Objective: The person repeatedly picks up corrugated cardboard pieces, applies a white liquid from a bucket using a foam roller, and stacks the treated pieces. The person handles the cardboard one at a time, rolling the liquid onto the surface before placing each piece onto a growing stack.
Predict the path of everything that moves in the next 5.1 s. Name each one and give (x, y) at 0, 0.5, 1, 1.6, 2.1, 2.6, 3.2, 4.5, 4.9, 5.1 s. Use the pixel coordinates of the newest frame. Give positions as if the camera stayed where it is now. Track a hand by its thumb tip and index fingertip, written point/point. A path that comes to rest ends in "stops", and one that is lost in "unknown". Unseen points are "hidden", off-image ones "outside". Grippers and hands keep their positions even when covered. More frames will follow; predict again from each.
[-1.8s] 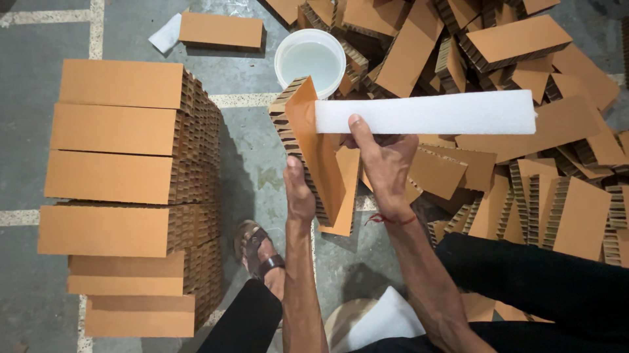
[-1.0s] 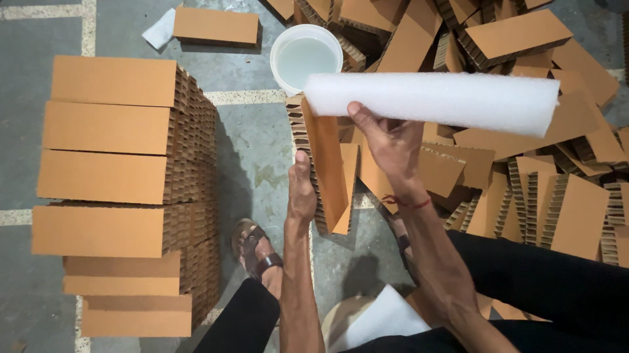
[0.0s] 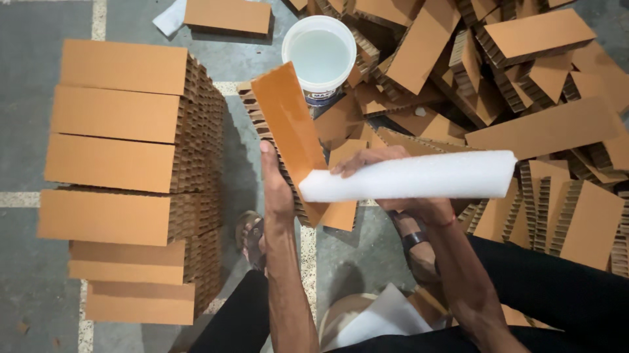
white foam strip: (409, 177) (443, 137) (408, 179) (422, 76) (441, 133) (459, 95) (459, 98) (434, 159) (426, 168) (452, 167)
brown honeycomb cardboard piece: (287, 142) (280, 138) (276, 137) (297, 141) (283, 140) (310, 155) (305, 147) (232, 143) (229, 136) (234, 142)
left hand: (261, 145)/(297, 133) (247, 142)/(288, 126) (245, 140)/(292, 128) (260, 142)/(303, 124) (249, 148)/(286, 124) (272, 150)/(311, 132) (268, 150)/(304, 129) (210, 174)/(220, 136) (202, 176)/(218, 131) (202, 179)/(216, 135)
right hand: (382, 208)/(348, 177) (354, 163)/(346, 143) (371, 218)/(338, 188) (341, 89)/(323, 77) (369, 177)/(351, 155) (362, 79)/(358, 65) (351, 104)/(359, 80) (353, 185)/(360, 165) (334, 172)/(347, 158) (363, 193)/(372, 171)

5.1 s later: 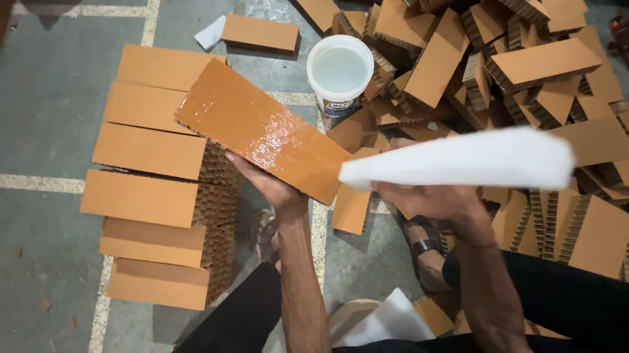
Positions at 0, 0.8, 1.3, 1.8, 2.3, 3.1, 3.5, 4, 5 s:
white foam strip: (456, 161) (422, 138) (436, 192) (437, 213) (469, 173) (489, 173) (467, 171) (445, 84) (435, 144)
brown honeycomb cardboard piece: (263, 132) (279, 126) (271, 118) (263, 117) (252, 124) (254, 126) (268, 127) (301, 132) (272, 134)
left hand: (232, 161)/(249, 125) (248, 141)/(281, 112) (238, 134)/(270, 112) (228, 137)/(255, 112) (215, 141)/(238, 116) (220, 148)/(248, 114) (242, 156)/(262, 121) (264, 149)/(292, 117) (240, 155)/(264, 122)
right hand: (375, 182)/(385, 162) (332, 138)/(333, 123) (412, 216)/(357, 189) (381, 215)/(351, 192) (401, 190)/(385, 169) (389, 182)/(399, 160) (354, 165)/(367, 147) (329, 94)/(336, 81) (344, 166)/(352, 148)

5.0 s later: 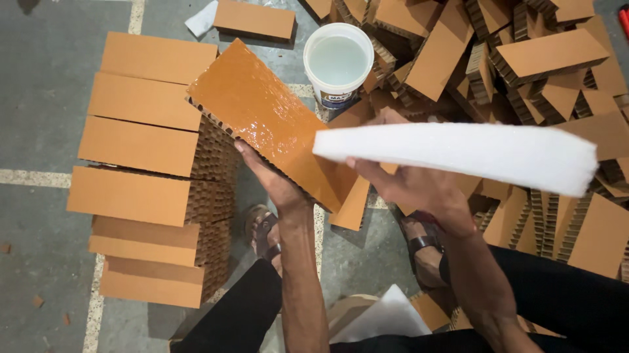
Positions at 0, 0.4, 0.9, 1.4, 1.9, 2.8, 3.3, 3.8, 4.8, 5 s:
white foam strip: (455, 151) (460, 158) (415, 128) (320, 132) (320, 116) (329, 118) stops
brown honeycomb cardboard piece: (271, 126) (262, 126) (188, 131) (188, 135) (217, 131) (237, 114) (322, 143) (375, 147) (383, 148) (382, 148)
brown honeycomb cardboard piece: (352, 196) (352, 196) (352, 196) (352, 196) (352, 196) (358, 181) (437, 166) (453, 151) (440, 150) (440, 150)
left hand: (238, 150)/(262, 113) (227, 153)/(245, 114) (235, 149)/(167, 155) (233, 135)/(188, 120) (248, 132)/(223, 116) (269, 148)/(215, 130) (294, 140)/(320, 128) (370, 134)/(384, 137) (387, 134)/(393, 128) (386, 134)/(393, 130)
right hand: (350, 163)/(358, 144) (375, 209)/(373, 193) (385, 123)/(380, 102) (328, 155)/(325, 125) (334, 135)/(320, 124) (348, 189)/(384, 172) (416, 177)/(408, 164) (428, 166)/(434, 134) (421, 163)/(417, 131) (418, 163)/(417, 130)

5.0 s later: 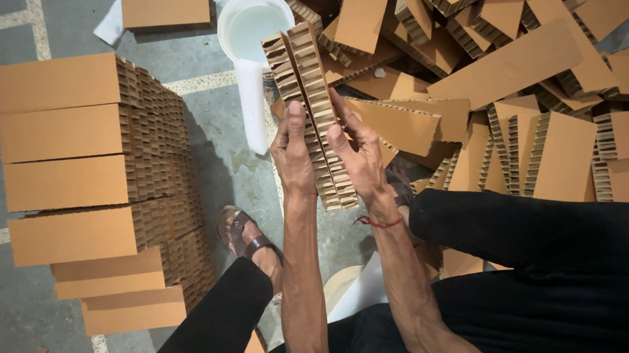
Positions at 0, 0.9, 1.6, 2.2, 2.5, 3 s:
right hand: (330, 130)/(330, 93) (323, 130)/(325, 94) (320, 131)/(323, 96) (320, 133)/(322, 97) (319, 134)/(322, 97) (317, 145)/(324, 97)

